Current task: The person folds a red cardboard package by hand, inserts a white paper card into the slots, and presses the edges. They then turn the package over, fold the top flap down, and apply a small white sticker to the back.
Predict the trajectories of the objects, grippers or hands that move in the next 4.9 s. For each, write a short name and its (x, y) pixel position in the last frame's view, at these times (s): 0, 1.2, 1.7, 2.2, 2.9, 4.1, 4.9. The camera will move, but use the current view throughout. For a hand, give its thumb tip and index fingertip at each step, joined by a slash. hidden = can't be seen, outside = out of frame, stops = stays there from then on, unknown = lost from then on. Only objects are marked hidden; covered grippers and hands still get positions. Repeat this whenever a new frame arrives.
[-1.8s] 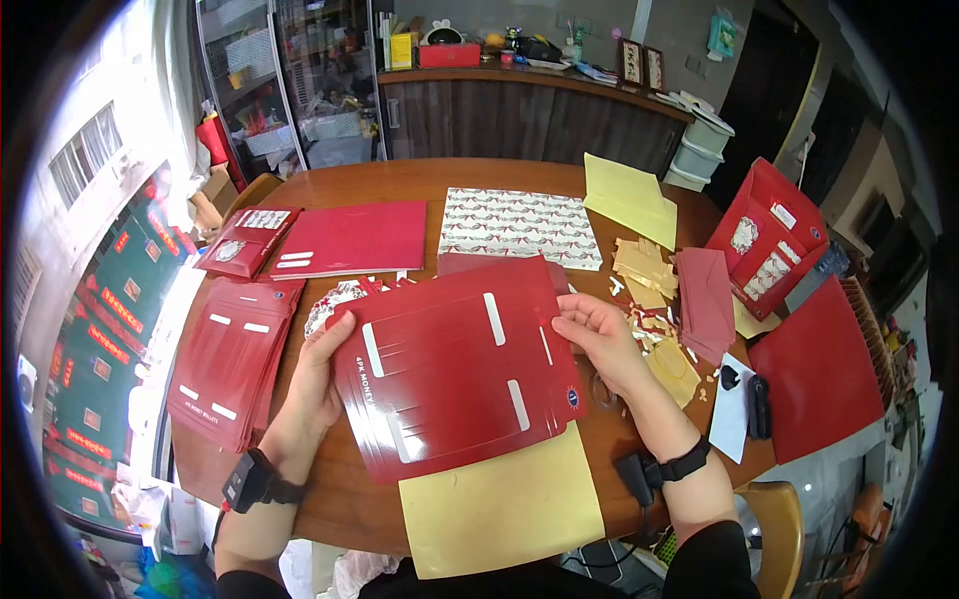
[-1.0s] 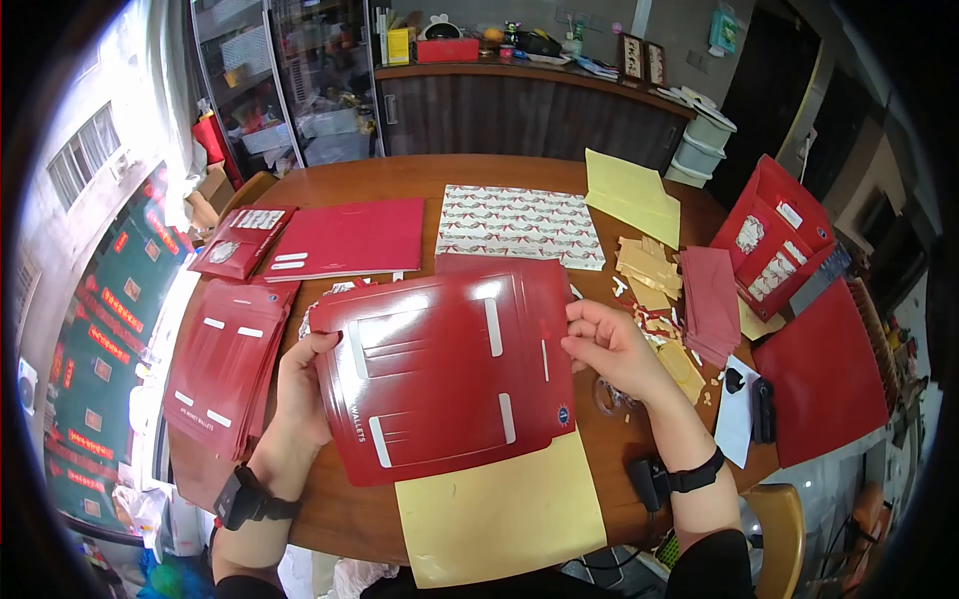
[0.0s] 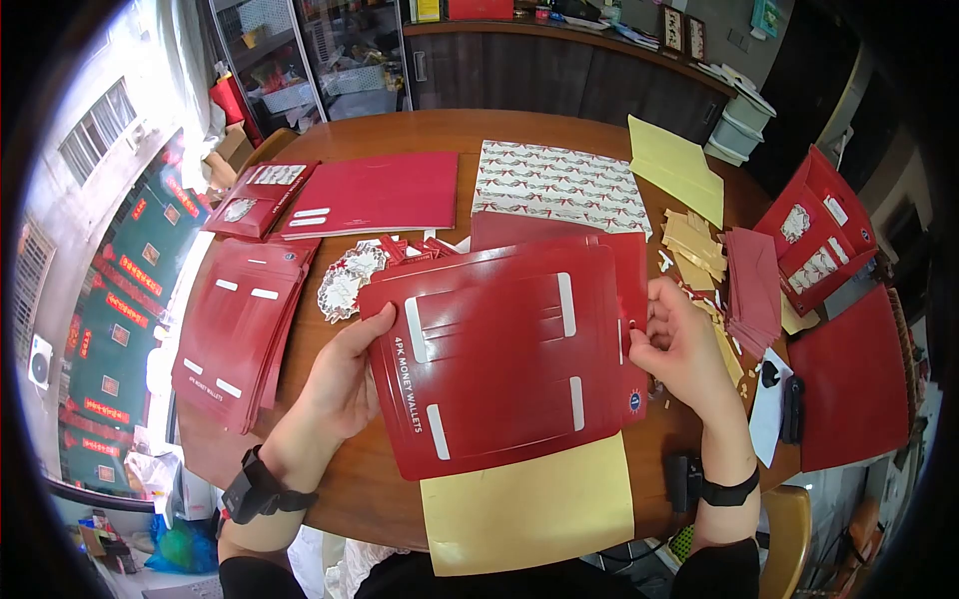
red cardboard money wallet package: (506, 353) (509, 353) (489, 348) (490, 359) (480, 329) (460, 268) (474, 235)
left hand: (383, 303)/(419, 304) (377, 298)/(407, 305) (366, 293)/(398, 294) (374, 298)/(405, 304) (357, 279)/(394, 275) (382, 311)/(385, 278) (325, 315)/(331, 298)
right hand: (631, 335)/(632, 308) (635, 329)/(615, 312) (683, 314)/(693, 309) (657, 344)/(667, 337) (657, 253)/(664, 260) (613, 240)/(613, 211) (618, 251)/(636, 205)

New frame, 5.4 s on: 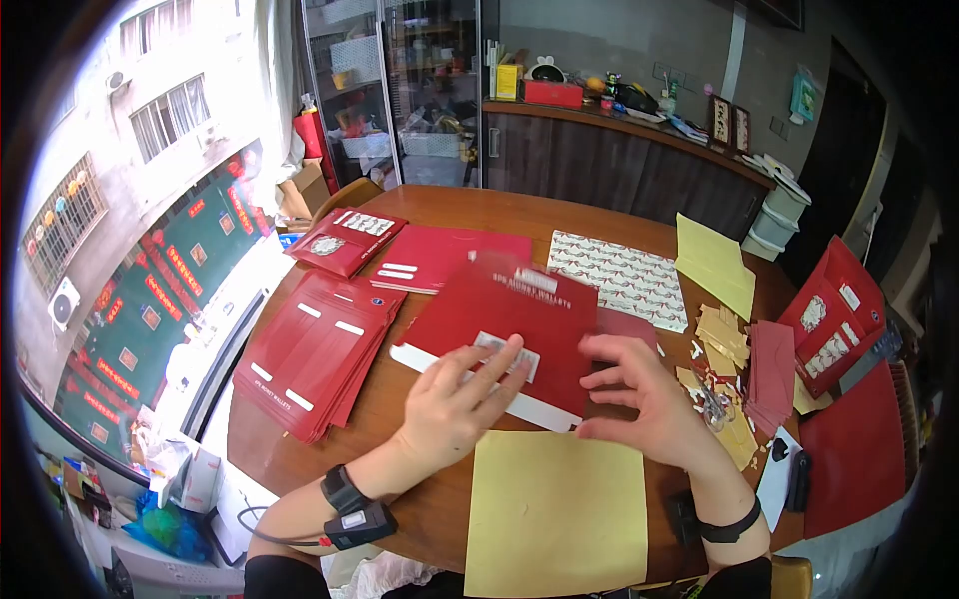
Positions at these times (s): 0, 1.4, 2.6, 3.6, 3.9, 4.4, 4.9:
red cardboard money wallet package: (502, 332) (545, 356) stops
left hand: (494, 392)/(522, 364) (520, 436)/(520, 419) (500, 439)/(524, 428) (498, 442)/(523, 426) (479, 440)/(513, 428) (465, 443)/(502, 427) (511, 446)/(520, 428)
right hand: (580, 430)/(587, 346) (589, 421)/(592, 411) (586, 456)/(540, 448) (642, 429)/(617, 436) (644, 428)/(614, 437) (638, 430)/(622, 438) (604, 430)/(598, 423)

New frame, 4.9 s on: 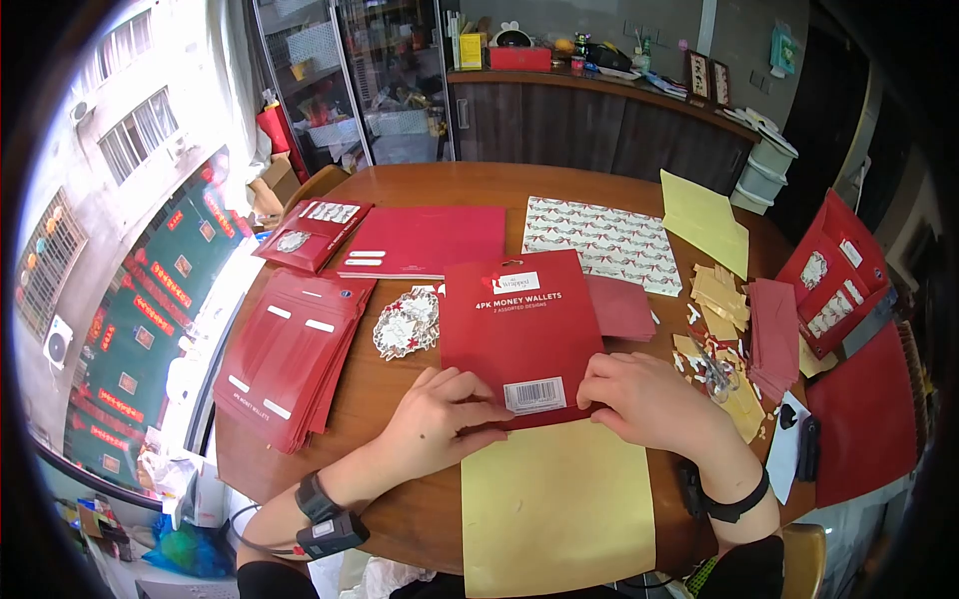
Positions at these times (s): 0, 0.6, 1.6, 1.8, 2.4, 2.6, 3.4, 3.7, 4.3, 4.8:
left hand: (497, 438)/(505, 418) (513, 458)/(514, 442) (512, 428)/(517, 411) (512, 440)/(541, 431) (510, 442)/(541, 432) (509, 443)/(539, 433) (505, 438)/(540, 431) (483, 433)/(498, 414) (485, 431)/(471, 407) (474, 440)/(465, 418)
right hand: (598, 413)/(591, 406) (587, 431)/(590, 426) (583, 417)/(580, 410) (583, 421)/(581, 413) (573, 437)/(563, 437) (592, 435)/(583, 431) (598, 436)/(608, 436) stops

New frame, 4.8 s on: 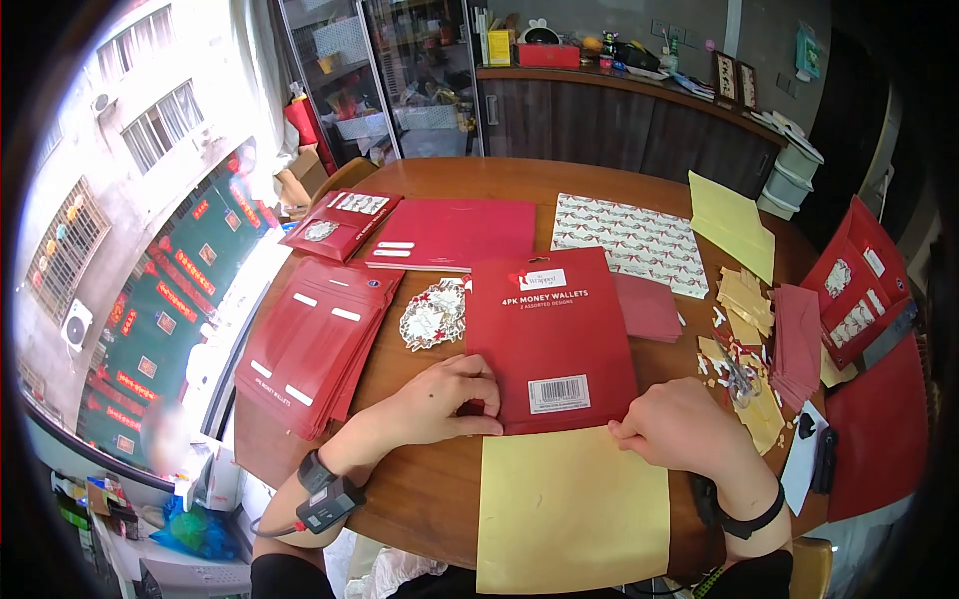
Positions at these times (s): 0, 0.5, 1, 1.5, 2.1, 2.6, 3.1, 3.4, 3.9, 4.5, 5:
red cardboard money wallet package: (550, 340) (549, 340) (547, 342) (546, 344) (544, 345) (547, 344) (544, 344) (532, 284) (482, 283) (518, 454) (551, 468)
left hand: (497, 433)/(488, 412) (482, 437)/(467, 424) (483, 450)/(483, 423) (495, 454)/(499, 426) (519, 450)/(539, 423) (525, 443)/(549, 416) (516, 436)/(568, 409) (474, 374)/(509, 357) (345, 341)/(343, 329) (359, 284)/(444, 278) (491, 416)/(497, 354)
right hand: (615, 436)/(632, 438) (615, 433)/(636, 440) (611, 433)/(637, 442) (613, 452)/(636, 446) (611, 450)/(625, 446) (636, 572)/(711, 538) outside/(700, 577) (632, 348)/(678, 345) (628, 330)/(659, 262) (637, 384)/(602, 331) (620, 390)/(619, 341)

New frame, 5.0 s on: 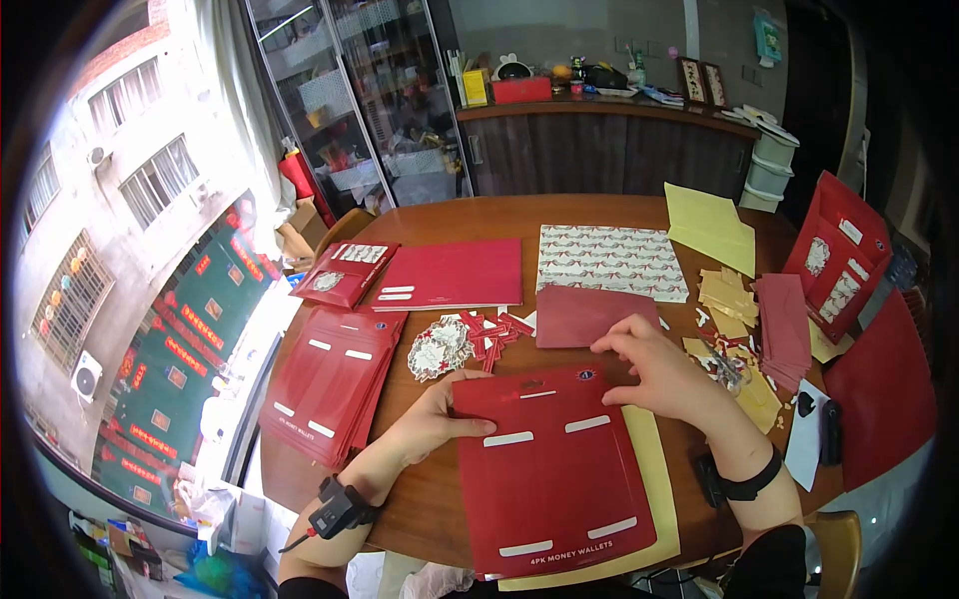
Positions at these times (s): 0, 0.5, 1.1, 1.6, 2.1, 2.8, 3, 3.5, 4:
left hand: (494, 430)/(495, 376) (502, 435)/(504, 396) (506, 435)/(506, 408) (508, 435)/(506, 422) (502, 441)/(519, 430) (504, 458)/(540, 426) stops
right hand: (608, 394)/(602, 351) (605, 423)/(587, 387) (607, 420)/(594, 392) (606, 418)/(591, 404) (605, 415)/(572, 415) (586, 423)/(556, 422) (582, 424)/(550, 421) (607, 415)/(564, 421) (642, 400)/(626, 411)

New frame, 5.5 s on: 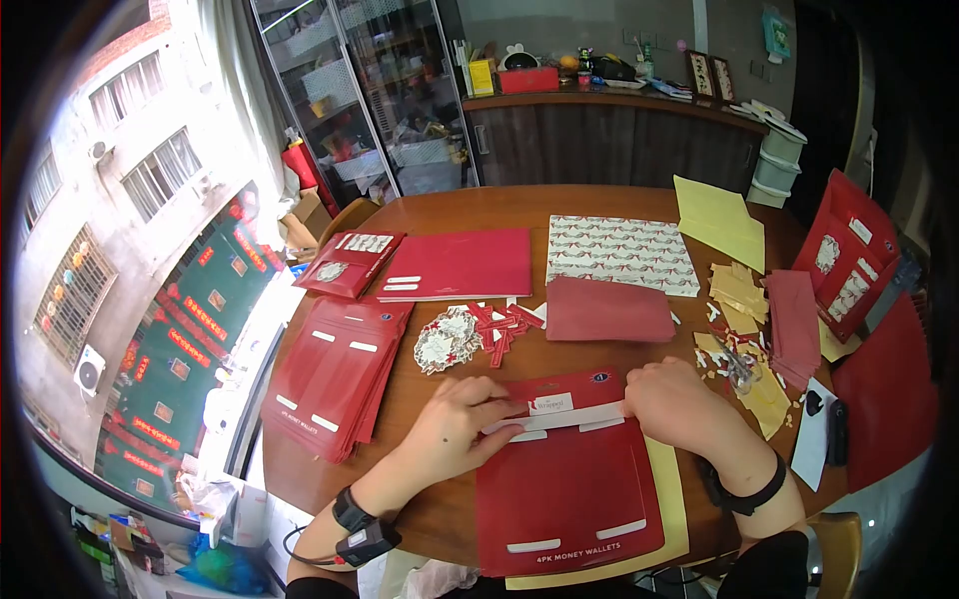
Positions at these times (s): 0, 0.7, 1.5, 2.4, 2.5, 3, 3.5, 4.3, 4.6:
left hand: (516, 435)/(520, 417) (546, 434)/(556, 422) (550, 417)/(549, 411) (535, 430)/(568, 415) stops
right hand: (633, 408)/(641, 414) (601, 424)/(602, 410) (604, 409)/(601, 403) (597, 406)/(599, 402) (597, 412)/(589, 415) (612, 409)/(582, 416) (651, 406)/(618, 418) (628, 407)/(614, 396) (627, 431)/(603, 411)

